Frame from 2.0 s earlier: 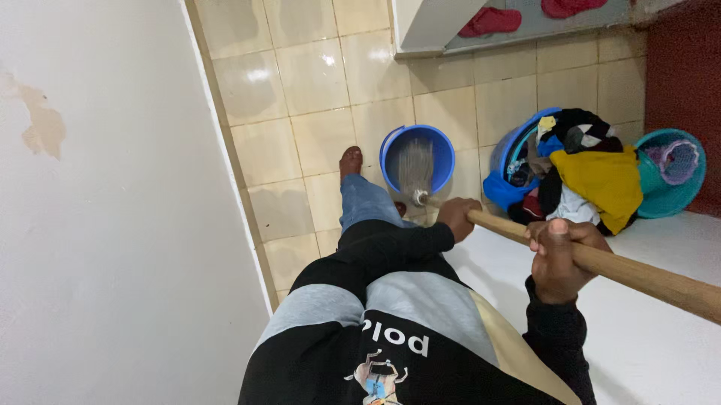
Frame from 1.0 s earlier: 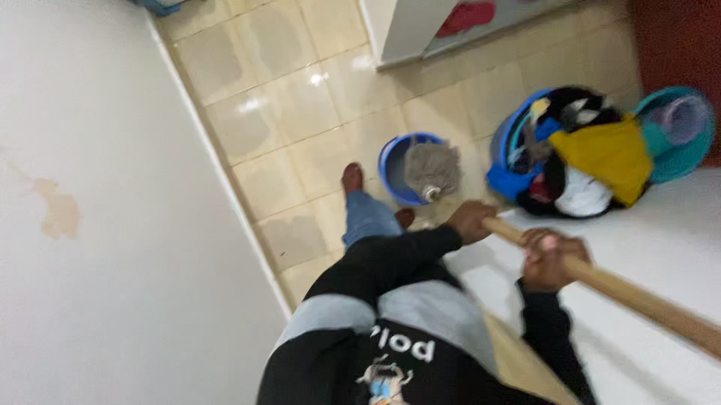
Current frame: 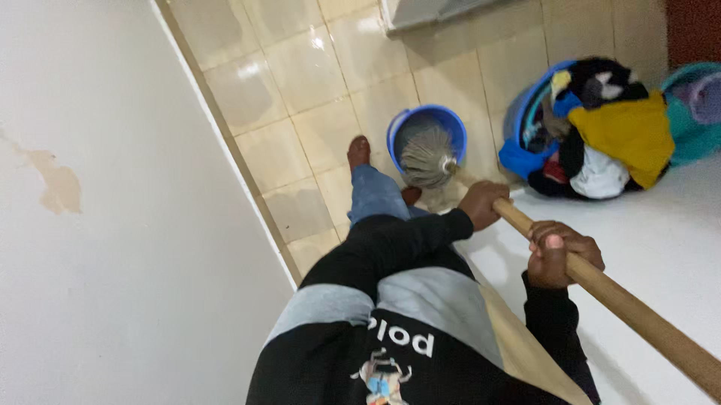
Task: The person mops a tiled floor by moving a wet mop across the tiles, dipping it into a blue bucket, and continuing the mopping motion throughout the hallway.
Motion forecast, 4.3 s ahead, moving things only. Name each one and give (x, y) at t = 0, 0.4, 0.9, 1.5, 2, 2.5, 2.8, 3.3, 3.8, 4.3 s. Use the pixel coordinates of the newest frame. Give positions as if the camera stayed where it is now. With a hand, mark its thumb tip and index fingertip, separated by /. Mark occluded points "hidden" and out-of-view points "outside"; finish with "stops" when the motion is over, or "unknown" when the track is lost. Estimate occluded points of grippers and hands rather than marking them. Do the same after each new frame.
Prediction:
string mop with wooden handle: (510, 214) (506, 210) (514, 228) (547, 239) (516, 212) (426, 126) (383, 112) (373, 124) (427, 192) (383, 222)
left hand: (510, 202)/(503, 199) (511, 202)/(504, 200) (509, 219)/(506, 212) (536, 234)/(539, 219) (510, 213)/(511, 201) (433, 119)/(426, 114) (397, 95)/(383, 100) (401, 112)/(389, 113) (435, 172)/(429, 167) (385, 194)/(380, 190)
right hand: (557, 237)/(559, 245) (554, 235)/(558, 241) (566, 250)/(562, 263) (600, 260)/(608, 267) (603, 246)/(612, 254) (642, 231)/(629, 232) (471, 169)/(482, 165) (423, 206)/(438, 208) (485, 287)/(496, 288) (447, 300)/(459, 304)

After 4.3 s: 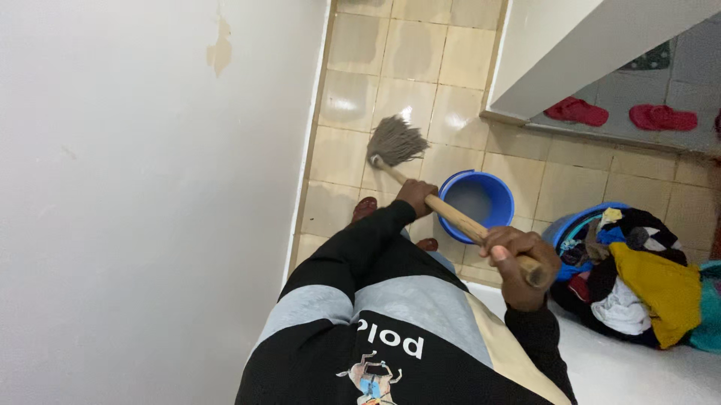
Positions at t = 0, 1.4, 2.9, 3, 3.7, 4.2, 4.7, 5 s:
string mop with wooden handle: (439, 206) (356, 192) (342, 154) (333, 148) (343, 210) (346, 213) (343, 109) (348, 54)
left hand: (436, 207)/(433, 202) (378, 188)/(372, 187) (363, 158)/(363, 155) (356, 156)/(355, 150) (362, 209)/(356, 204) (357, 217)/(356, 212) (363, 137)/(365, 128) (370, 81)/(367, 74)
right hand: (497, 247)/(505, 256) (355, 244)/(362, 253) (319, 202)/(328, 201) (313, 193)/(322, 192) (362, 227)/(375, 231) (372, 220)/(396, 223) (343, 78)/(364, 81) (339, 53)/(350, 46)

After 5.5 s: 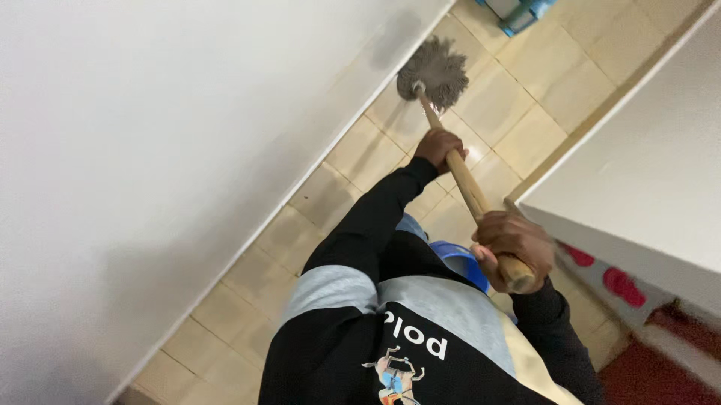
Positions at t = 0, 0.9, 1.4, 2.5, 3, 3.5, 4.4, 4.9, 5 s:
string mop with wooden handle: (454, 161) (366, 265) (444, 195) (535, 155) (579, 278) (588, 218) (668, 95) (530, 250) (520, 270)
left hand: (464, 152)/(454, 155) (362, 243)/(355, 250) (427, 186)/(427, 183) (503, 162)/(505, 159) (526, 270)/(531, 261) (540, 206)/(550, 204) (555, 143)/(593, 137) (482, 249)/(492, 249) (470, 265)/(477, 263)
right hand: (474, 240)/(488, 245) (430, 293)/(437, 287) (559, 233)/(563, 241) (601, 244)/(610, 255) (719, 388)/outside (674, 300)/(681, 314) (589, 179)/(605, 179) (571, 349)/(584, 371) (584, 370)/(610, 404)

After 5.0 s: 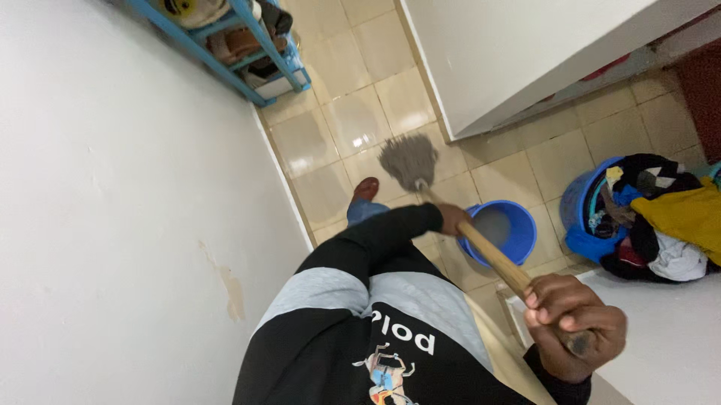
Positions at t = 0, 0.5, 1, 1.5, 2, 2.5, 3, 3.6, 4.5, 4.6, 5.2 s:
string mop with wooden handle: (470, 232) (417, 167) (339, 82) (325, 54) (404, 72) (340, 9) outside outside outside outside outside
left hand: (466, 241)/(469, 230) (422, 179)/(425, 167) (350, 97)/(351, 84) (374, 77)/(366, 82) (415, 78)/(405, 87) (362, 22)/(355, 35) outside outside outside outside outside
right hand: (531, 312)/(570, 319) (458, 201)/(476, 202) (353, 119)/(360, 113) (362, 110)/(374, 98) (441, 84)/(457, 70) (346, 23)/(361, 9) outside outside outside outside outside

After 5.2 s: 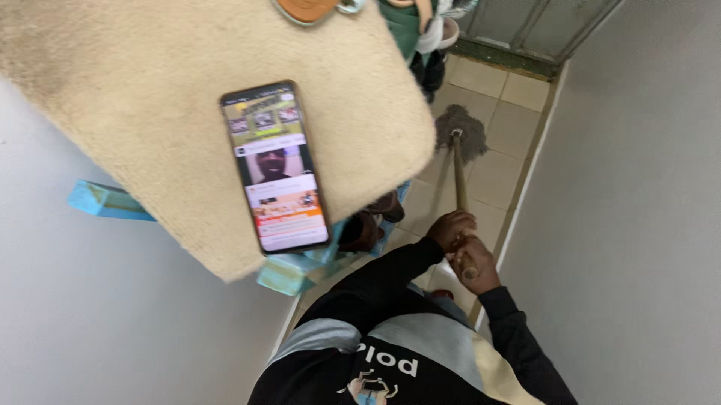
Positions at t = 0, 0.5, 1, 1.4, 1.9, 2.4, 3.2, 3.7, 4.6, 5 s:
string mop with wooden handle: (461, 198) (502, 256) (503, 205) (505, 128) (519, 160) (546, 202) (522, 76) (534, 32) (569, 44) (519, 38)
left hand: (467, 238)/(470, 227) (496, 251)/(485, 248) (494, 205)/(490, 204) (491, 147)/(498, 129) (505, 182)/(510, 171) (519, 219)/(520, 215) (497, 99)/(498, 98) (504, 64)/(502, 63) (529, 96)/(533, 98) (493, 76)/(492, 76)
right hand: (448, 256)/(459, 256) (515, 324)/(542, 330) (511, 255)/(531, 258) (510, 156)/(523, 157) (539, 198)/(556, 199) (640, 250)/(653, 253) (597, 77)/(610, 72) (603, 13)/(619, 1) outside outside

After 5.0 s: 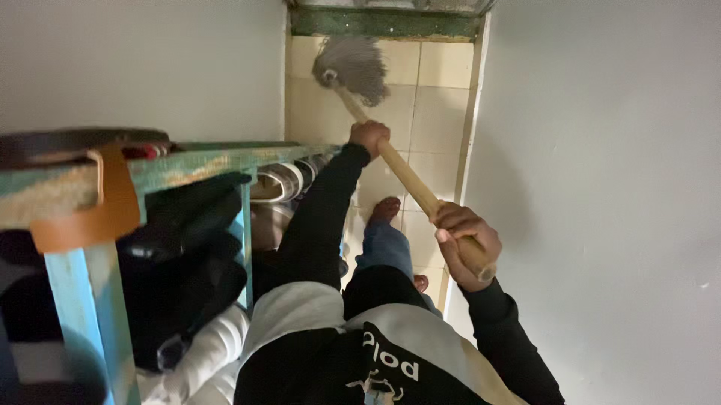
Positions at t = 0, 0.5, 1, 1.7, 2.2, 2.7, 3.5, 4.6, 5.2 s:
string mop with wooden handle: (390, 155) (434, 214) (462, 301) (408, 293) (450, 343) (479, 392) (406, 377) outside outside
left hand: (385, 141)/(384, 142) (427, 174)/(428, 172) (457, 253)/(460, 248) (404, 247)/(404, 247) (438, 288)/(442, 286) (471, 328)/(471, 323) (404, 311)/(397, 310) (442, 400)/(444, 397) (385, 375)/(378, 373)
right hand: (434, 228)/(447, 232) (466, 330)/(485, 342) outside outside outside outside outside outside outside

